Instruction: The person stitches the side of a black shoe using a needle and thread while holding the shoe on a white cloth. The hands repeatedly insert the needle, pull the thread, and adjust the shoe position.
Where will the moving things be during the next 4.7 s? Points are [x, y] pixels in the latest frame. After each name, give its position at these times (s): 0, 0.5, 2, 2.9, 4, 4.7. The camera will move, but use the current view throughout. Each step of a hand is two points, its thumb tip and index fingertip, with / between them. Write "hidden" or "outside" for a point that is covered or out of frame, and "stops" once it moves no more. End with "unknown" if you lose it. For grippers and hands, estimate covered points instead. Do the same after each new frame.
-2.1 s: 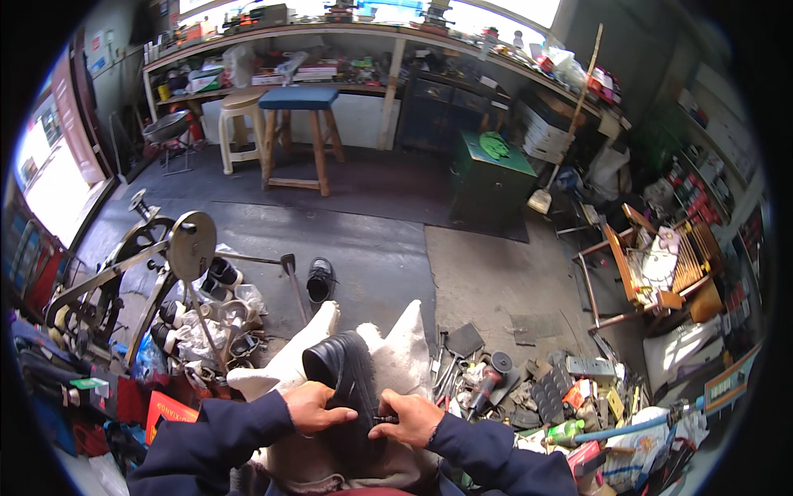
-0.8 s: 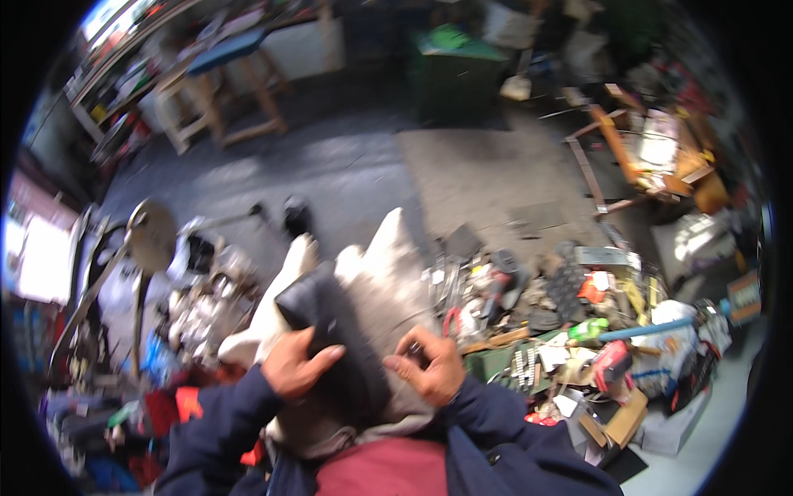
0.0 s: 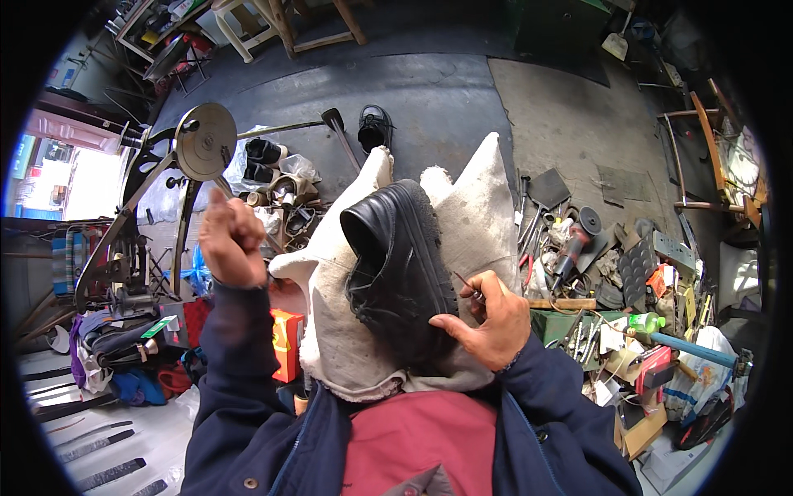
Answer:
stitching awl (hooked needle): [472, 290] hidden hidden [473, 321] [468, 328] [454, 316]
left hand: [219, 194]/[236, 229] [436, 312]/[444, 302] [335, 205]/[360, 214] [172, 209]/[186, 199] [386, 279]/[374, 267] [407, 318]/[417, 305]
right hand: [437, 319]/[471, 291] [471, 329]/[464, 315] [476, 283]/[485, 291] [444, 319]/[468, 323] [447, 324]/[462, 326] [477, 346]/[459, 311]

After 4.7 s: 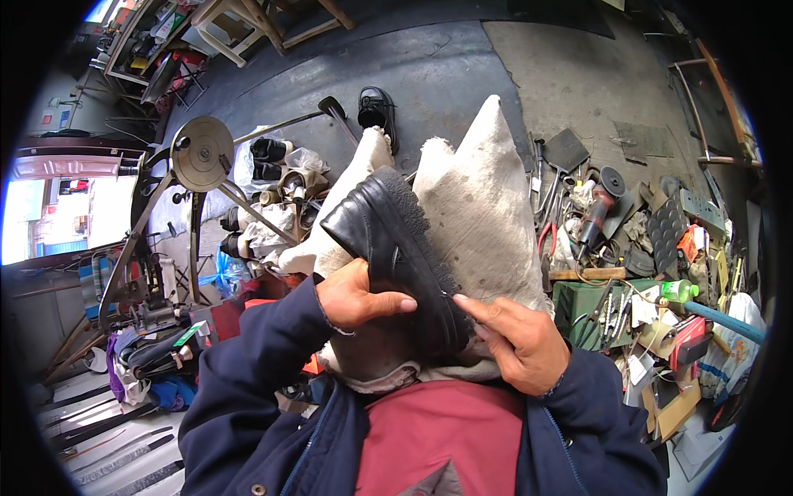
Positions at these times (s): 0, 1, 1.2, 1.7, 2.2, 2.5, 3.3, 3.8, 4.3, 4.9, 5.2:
black leather shoe: [399, 258] [398, 255] [397, 255] [401, 258] [399, 256] [400, 256] [401, 256] [401, 234] stops
stitching awl (hooked needle): [461, 303] [457, 299] [445, 299] [462, 307] [460, 305] [464, 305] [471, 301] [508, 300] [467, 294] [463, 290] [462, 286]
left hand: [412, 307]/[425, 292] [411, 307]/[422, 288] [416, 308]/[428, 297] [415, 306]/[424, 295] [415, 303]/[426, 289] [414, 303]/[424, 290] [415, 303]/[424, 285] [412, 265]/[417, 262] [409, 265]/[423, 258] [412, 270]/[425, 266] [414, 276]/[425, 278]
right hand: [490, 333]/[465, 297] [475, 322]/[456, 294] [462, 317]/[442, 288] [481, 332]/[465, 304] [473, 325]/[458, 300] [468, 322]/[457, 298] [465, 307]/[472, 289] [512, 298]/[500, 260] [490, 318]/[466, 287] [490, 313]/[460, 283] [490, 301]/[463, 286]

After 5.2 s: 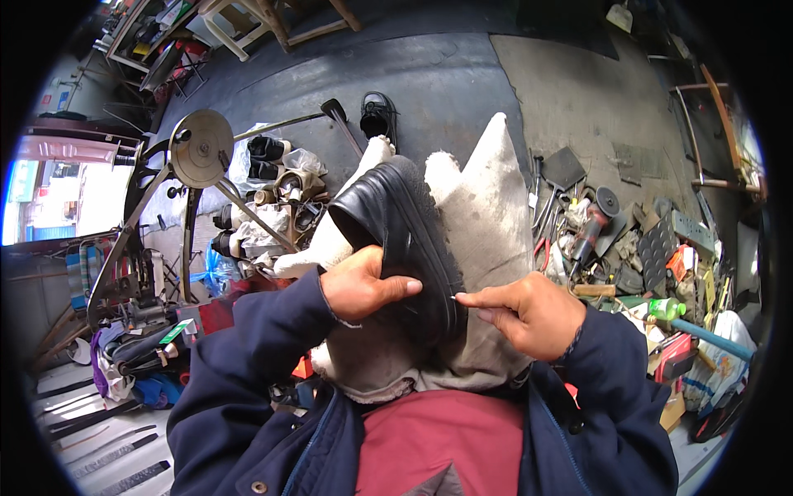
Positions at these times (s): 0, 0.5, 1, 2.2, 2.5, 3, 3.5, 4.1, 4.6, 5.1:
black leather shoe: [403, 246] [403, 252] [403, 245] [399, 264] [401, 257] [401, 250] [401, 263] [403, 250] [410, 248] [412, 253]
stitching awl (hooked needle): [463, 300] [453, 301] [447, 301] [451, 295] [450, 291] [452, 289] [448, 295] [465, 301] [481, 298] [505, 322]
left hand: [417, 289]/[427, 290] [416, 289]/[393, 305] [414, 287]/[425, 277] [341, 266]/[342, 262] [302, 239]/[296, 251] [380, 278]/[379, 265] [395, 297]/[406, 283] [416, 291]/[359, 302] [422, 290]/[375, 299] [425, 273]/[416, 273]
right hand: [490, 316]/[464, 301] [466, 315]/[454, 303] [450, 308]/[452, 300] [450, 304]/[452, 291] [446, 304]/[448, 293] [444, 301]/[446, 288] [445, 300]/[446, 289] [452, 314]/[468, 293] [457, 320]/[501, 287] [501, 339]/[487, 271]

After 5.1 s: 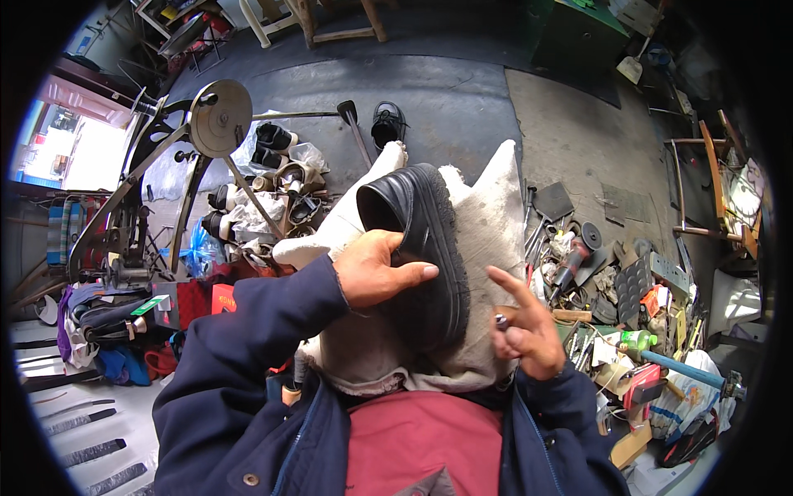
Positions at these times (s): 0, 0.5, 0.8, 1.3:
stitching awl (hooked needle): [502, 322] [519, 305] [489, 288] [489, 293]
left hand: [432, 269]/[420, 270] [435, 273]/[416, 274] [382, 263]/[349, 248] [289, 176]/[288, 204]
right hand: [501, 335]/[487, 276] [482, 316]/[508, 310] [445, 316]/[484, 293] [450, 313]/[483, 294]

